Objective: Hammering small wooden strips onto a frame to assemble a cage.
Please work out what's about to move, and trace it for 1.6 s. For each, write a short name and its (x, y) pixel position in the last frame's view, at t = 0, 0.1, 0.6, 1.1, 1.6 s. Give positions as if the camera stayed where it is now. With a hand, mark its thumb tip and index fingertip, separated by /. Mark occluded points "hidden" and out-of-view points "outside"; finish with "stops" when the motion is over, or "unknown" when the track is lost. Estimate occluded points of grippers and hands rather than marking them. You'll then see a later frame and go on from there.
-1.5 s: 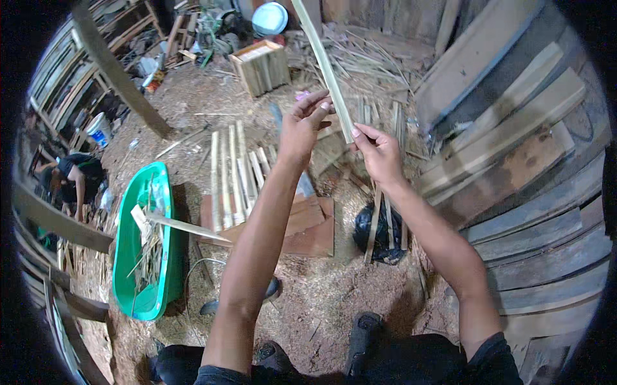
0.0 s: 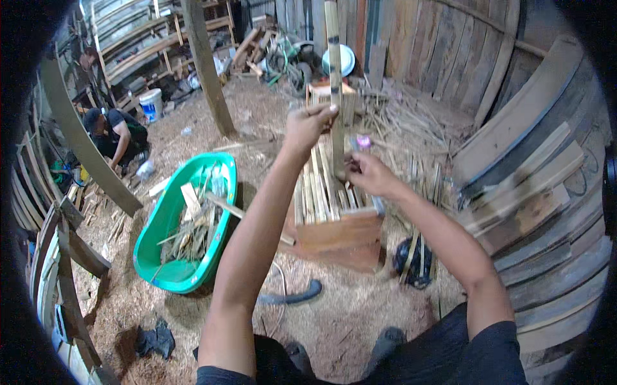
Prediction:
long bamboo strip: (335, 87) (334, 101) (331, 182) (332, 190) (338, 188)
left hand: (332, 107)/(336, 107) (317, 118)/(317, 123) (319, 214)/(292, 207) (324, 228)/(303, 220) (324, 228)/(305, 220)
right hand: (341, 174)/(338, 165) (335, 171)/(332, 165) (334, 212)/(333, 212) (343, 229)/(345, 227) (344, 227)/(346, 225)

